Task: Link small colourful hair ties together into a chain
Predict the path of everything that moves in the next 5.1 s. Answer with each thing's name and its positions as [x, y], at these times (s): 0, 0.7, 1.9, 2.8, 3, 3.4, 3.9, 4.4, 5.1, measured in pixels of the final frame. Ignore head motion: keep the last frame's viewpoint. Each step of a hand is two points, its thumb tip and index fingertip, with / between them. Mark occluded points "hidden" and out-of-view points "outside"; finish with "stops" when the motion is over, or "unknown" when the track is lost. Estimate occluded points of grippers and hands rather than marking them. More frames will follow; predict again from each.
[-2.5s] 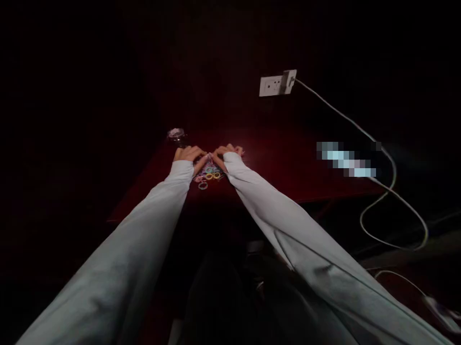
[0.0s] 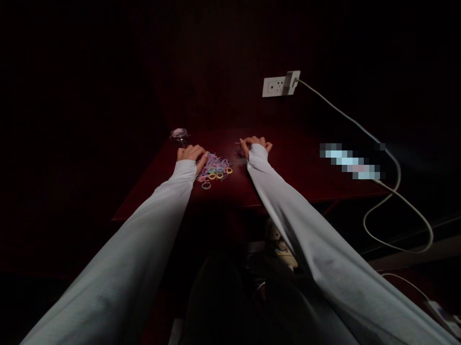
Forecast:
right hand: [241, 137]/[239, 145] [244, 143]/[246, 152] [251, 139]/[247, 150] [220, 161]/[217, 159] [213, 165]/[210, 160] [213, 168]/[209, 165] [212, 165]/[211, 164] [213, 167]/[212, 166] [215, 168]/[211, 165]

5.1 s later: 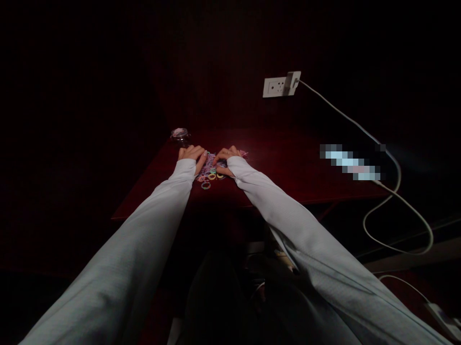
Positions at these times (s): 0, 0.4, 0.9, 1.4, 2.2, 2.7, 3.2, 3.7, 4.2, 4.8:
right hand: [214, 168]/[211, 165] [215, 167]/[213, 165] [215, 162]/[213, 160] [215, 160]/[214, 159] [211, 155]/[215, 160] [211, 155]/[216, 160] [215, 152]/[213, 160] [212, 154]/[215, 165] [215, 158]/[218, 164] [219, 151]/[223, 160]

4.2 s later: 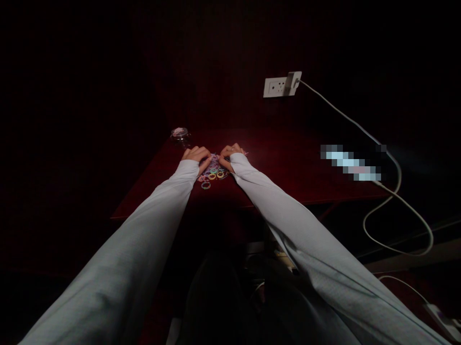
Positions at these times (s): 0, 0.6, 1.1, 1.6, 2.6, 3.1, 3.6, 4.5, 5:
small pink hair tie: [216, 156] [217, 155] [215, 154] [239, 141] [242, 152] hidden hidden hidden hidden
left hand: [211, 157]/[211, 161] [205, 153]/[205, 158] [206, 154]/[207, 158] [193, 148]/[194, 153] [195, 149]/[196, 157] [197, 149]/[194, 158] [199, 150]/[198, 162] [194, 147]/[196, 156] [196, 146]/[194, 157]
right hand: [215, 158]/[218, 164] [219, 151]/[223, 160] [216, 150]/[220, 158] [240, 137]/[239, 149] [243, 144]/[243, 153] [233, 146]/[233, 150] [219, 158]/[215, 157] [195, 173]/[198, 168] [194, 170]/[198, 170]

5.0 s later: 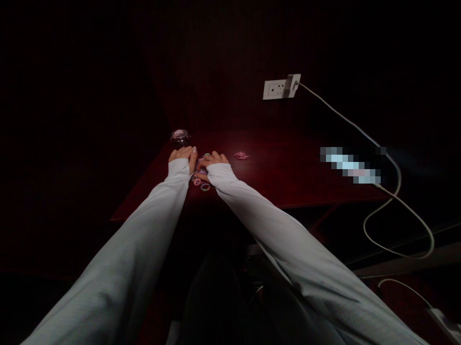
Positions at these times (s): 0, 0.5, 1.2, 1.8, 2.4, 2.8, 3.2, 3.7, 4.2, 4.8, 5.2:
thin pink hair tie: hidden [198, 167] [207, 152] [210, 149] [213, 148] [211, 150] stops
left hand: [195, 148]/[194, 159] [195, 150]/[195, 159] [204, 152]/[203, 159] stops

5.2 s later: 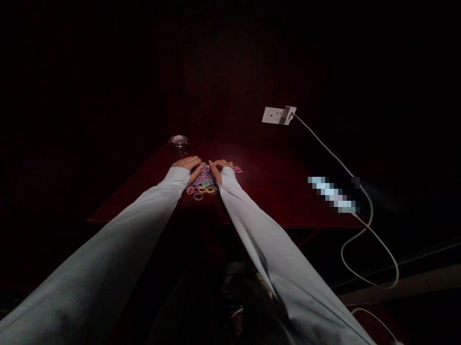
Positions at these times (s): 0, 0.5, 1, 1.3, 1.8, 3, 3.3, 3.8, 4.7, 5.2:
thin pink hair tie: [206, 163] [209, 164] [208, 164] [208, 163] [209, 163] [212, 164] [213, 164] [215, 163] [217, 164] [212, 162]
right hand: [208, 159]/[208, 171] [210, 161]/[211, 171] [212, 162]/[213, 171] [213, 162]/[213, 171] [214, 162]/[214, 170] [221, 161]/[220, 168] [223, 160]/[222, 168] [228, 158]/[224, 167] [231, 154]/[226, 163] [222, 156]/[219, 166]

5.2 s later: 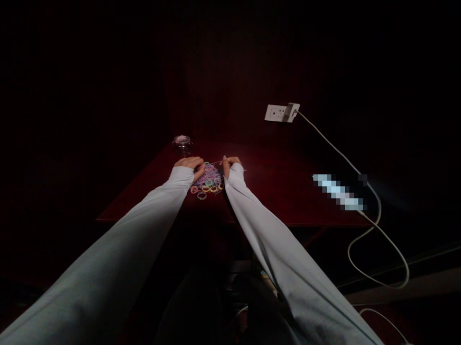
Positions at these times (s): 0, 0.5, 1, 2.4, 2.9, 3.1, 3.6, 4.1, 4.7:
right hand: [225, 155]/[222, 165] [212, 161]/[212, 170] [211, 159]/[212, 169] [211, 158]/[213, 170] [214, 156]/[214, 166] [208, 163]/[211, 164] [207, 166]/[207, 166] [208, 165]/[209, 166] [211, 163]/[211, 164]

